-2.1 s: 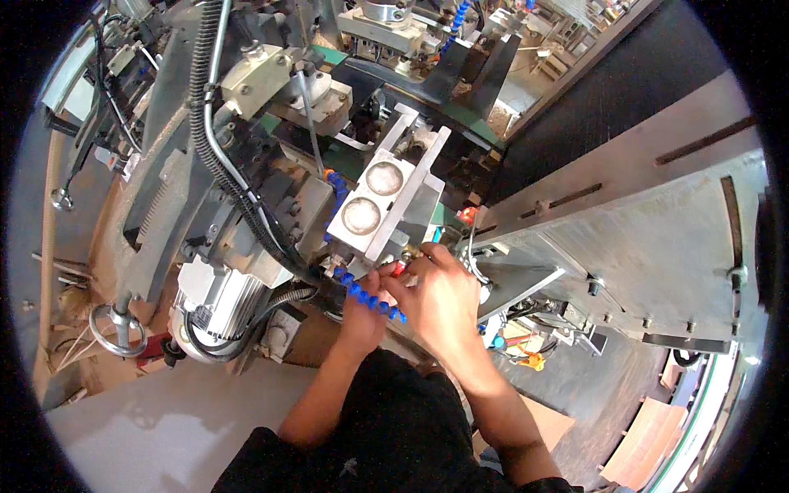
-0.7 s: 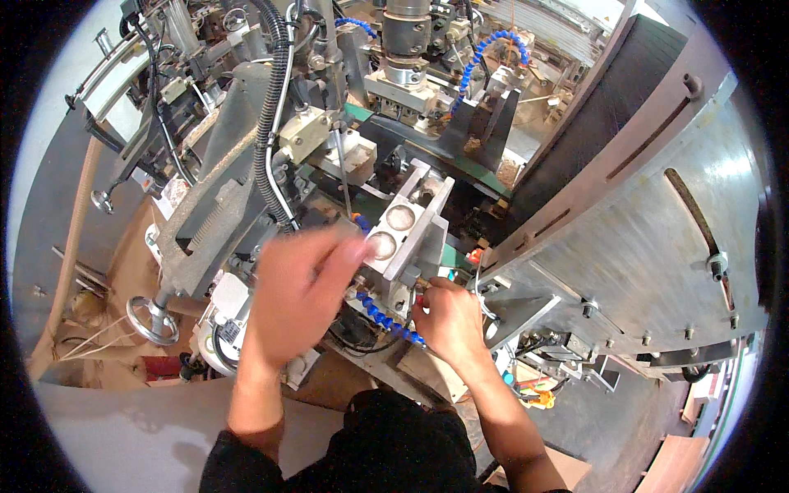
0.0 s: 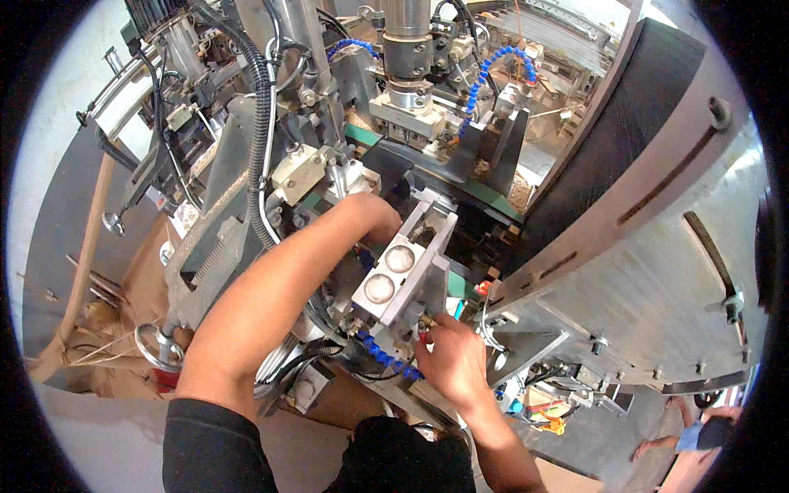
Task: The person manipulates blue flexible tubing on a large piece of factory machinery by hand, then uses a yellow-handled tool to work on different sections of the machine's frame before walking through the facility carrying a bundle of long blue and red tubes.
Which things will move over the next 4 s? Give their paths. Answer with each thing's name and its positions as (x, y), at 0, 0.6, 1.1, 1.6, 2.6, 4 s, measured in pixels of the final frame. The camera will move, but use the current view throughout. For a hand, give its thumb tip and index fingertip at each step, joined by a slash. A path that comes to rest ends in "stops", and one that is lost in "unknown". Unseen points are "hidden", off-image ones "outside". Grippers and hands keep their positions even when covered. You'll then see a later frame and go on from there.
left hand: (377, 241)/(370, 240) (369, 247)/(373, 239) (370, 246)/(371, 236) (364, 247)/(368, 238) (369, 238)/(368, 237) (364, 231)/(355, 227)
right hand: (421, 345)/(428, 341) (424, 345)/(432, 343) (426, 345)/(433, 343) (427, 345)/(433, 342) (426, 348)/(431, 341) (479, 446)/(485, 444)

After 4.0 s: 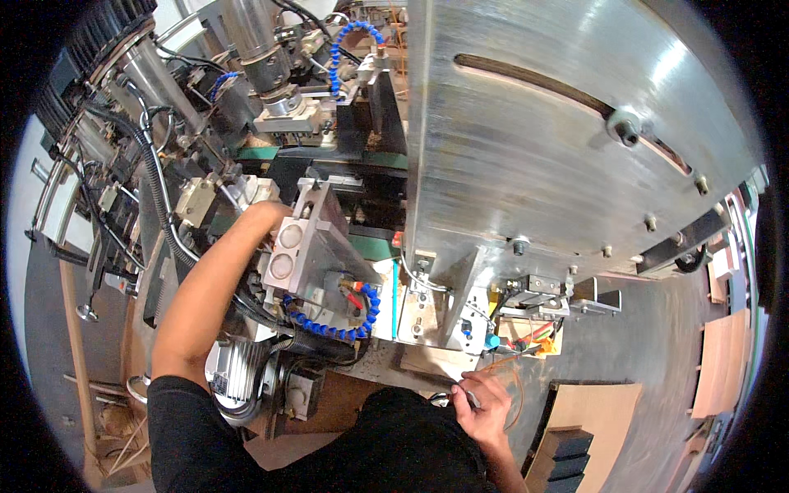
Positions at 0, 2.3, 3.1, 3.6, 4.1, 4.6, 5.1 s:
yellow air blow gun with orange hose: (544, 349) (544, 349) (544, 349) (544, 349) (544, 349) (532, 355) (500, 369)
left hand: (290, 232)/(284, 233) (253, 234)/(255, 230) (247, 171)/(264, 193) (448, 410)/(447, 409) (479, 399)/(477, 398) (556, 324)/(549, 337) (407, 333)/(446, 316)
right hand: (458, 389)/(463, 385) (516, 429)/(515, 431) (522, 431)/(521, 434) (533, 416)/(532, 406) (534, 425)/(535, 421) (563, 376)/(563, 368) (493, 373)/(475, 342)

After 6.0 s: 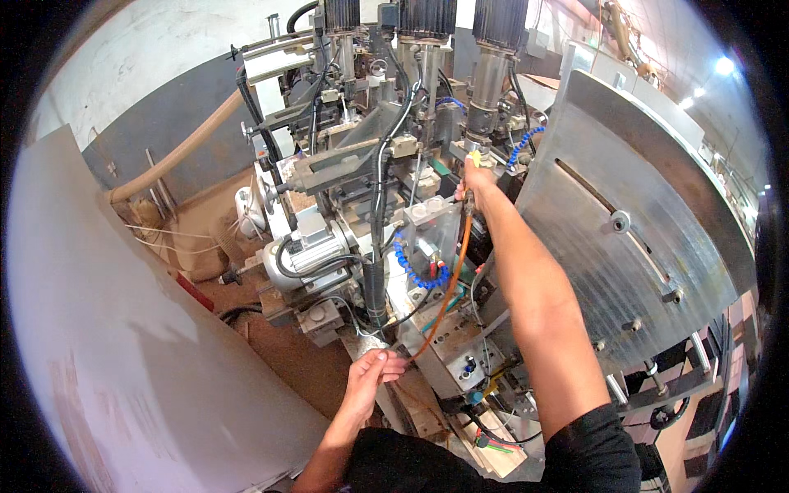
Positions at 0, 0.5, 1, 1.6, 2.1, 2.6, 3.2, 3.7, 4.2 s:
yellow air blow gun with orange hose: (473, 160) (470, 152) (464, 163) (459, 173) (461, 174) (459, 173) (469, 151) (482, 152) (489, 214)
left hand: (382, 352)/(394, 355) (367, 325)/(380, 332) (350, 335)/(361, 340) (353, 338)/(365, 345) (353, 340)/(364, 347) (344, 340)/(355, 347) (385, 325)/(396, 335) (421, 325)/(429, 336) (391, 278)/(401, 291)
right hand: (467, 154)/(462, 173) (463, 148)/(462, 165) (454, 166)/(473, 171) (458, 182)/(472, 181) (458, 180)/(474, 182) (454, 181)/(469, 182) (457, 160)/(476, 173) (480, 163)/(493, 167) (479, 208)/(468, 226)

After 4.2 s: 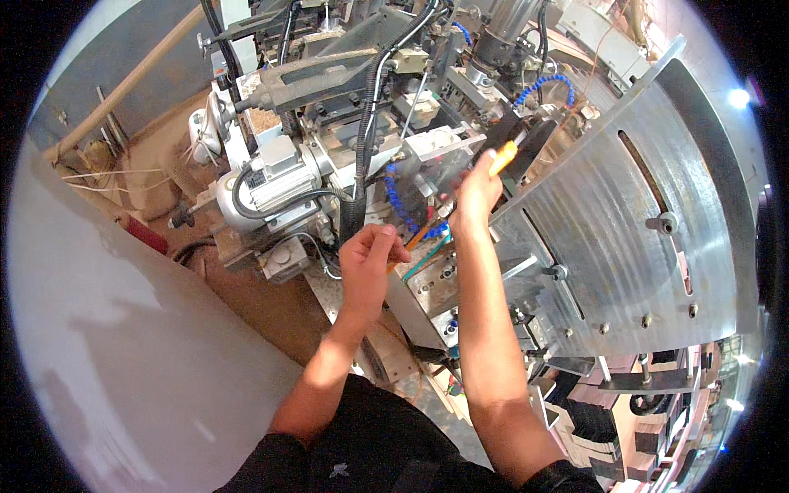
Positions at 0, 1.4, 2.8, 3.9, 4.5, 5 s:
yellow air blow gun with orange hose: (502, 158) (509, 181) (500, 166) (454, 226) (237, 163) (224, 140)
left hand: (385, 228)/(397, 246) (372, 232)/(380, 248) (379, 234)/(384, 251) (425, 312)/(407, 241) (243, 173)/(250, 207) (237, 143)/(221, 155)
right hand: (491, 149)/(471, 166) (506, 170)/(487, 178) (505, 162)/(481, 165) (455, 246)/(431, 240) (401, 368)/(397, 351) (442, 393)/(440, 392)

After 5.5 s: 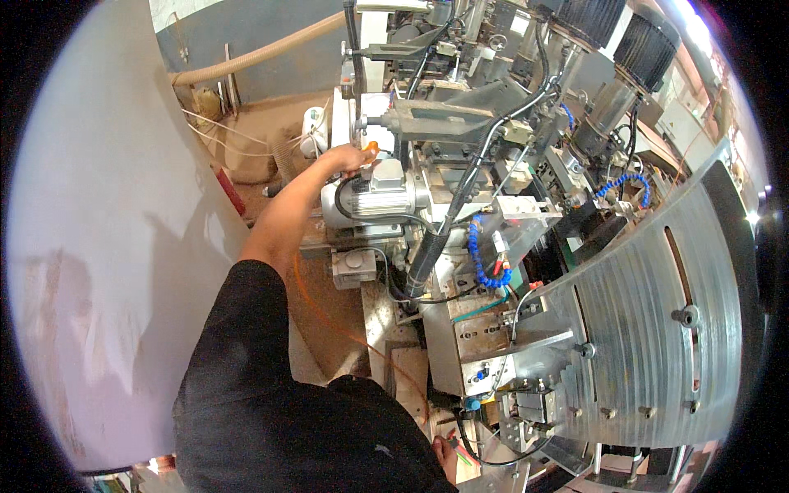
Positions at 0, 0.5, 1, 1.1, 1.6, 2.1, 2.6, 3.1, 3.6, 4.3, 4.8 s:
yellow air blow gun with orange hose: (370, 152) (402, 160) (404, 166) (408, 192) (396, 288) (374, 290) (319, 304) (325, 413) (383, 424) outside outside
long turquoise hex key: (480, 309) (480, 309) (480, 309) (480, 309) (480, 309) (480, 309) (480, 309) (480, 309) (480, 309) (496, 303) (488, 292)
left hand: (374, 152)/(353, 172) (403, 168)/(376, 177) (408, 177)/(380, 178) (407, 207)/(379, 211) (404, 299)/(382, 302) (386, 298)/(365, 308) (328, 312)/(311, 324) (332, 411)/(316, 427) (385, 439)/(373, 433) (477, 305)/(476, 299) (471, 301)/(470, 297)
right hand: (436, 441)/(436, 440) (439, 454)/(437, 451) (441, 474)/(436, 475) (442, 478)/(435, 479) (449, 492)/(445, 490) (446, 492)/(437, 492) (451, 491)/(445, 492) outside (430, 489)/(435, 479) outside/(490, 482) outside/(438, 492)

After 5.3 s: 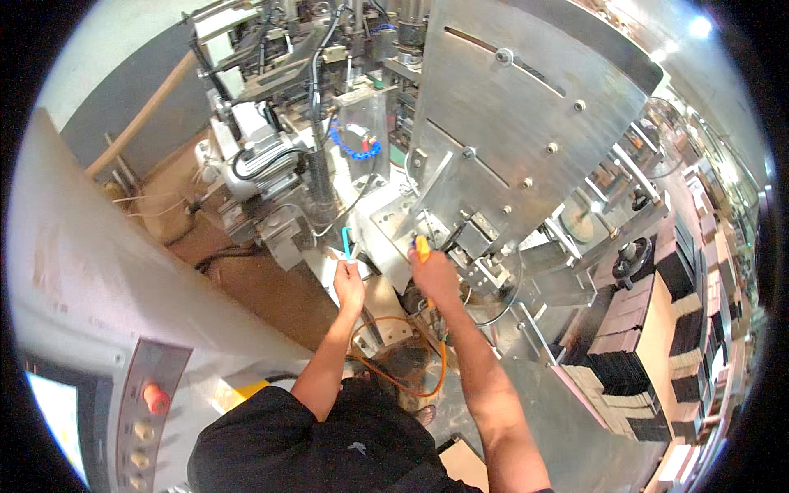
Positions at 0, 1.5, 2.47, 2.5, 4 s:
yellow air blow gun with orange hose: (423, 248) (550, 441) (533, 468) (538, 466) (601, 369)
long turquoise hex key: (346, 244) (421, 428) (422, 338) (422, 339) (494, 438)
bunch of red and green hex keys: (471, 342) (471, 342) (471, 342) (475, 345) (531, 457)
left hand: (351, 259)/(353, 268) (416, 432)/(416, 428) (450, 335)/(434, 334) (449, 334)/(435, 332) (512, 437)/(506, 437)
right hand: (413, 252)/(427, 265) (548, 454)/(559, 448) (524, 470)/(526, 464) (528, 468)/(531, 461) (598, 373)/(602, 372)

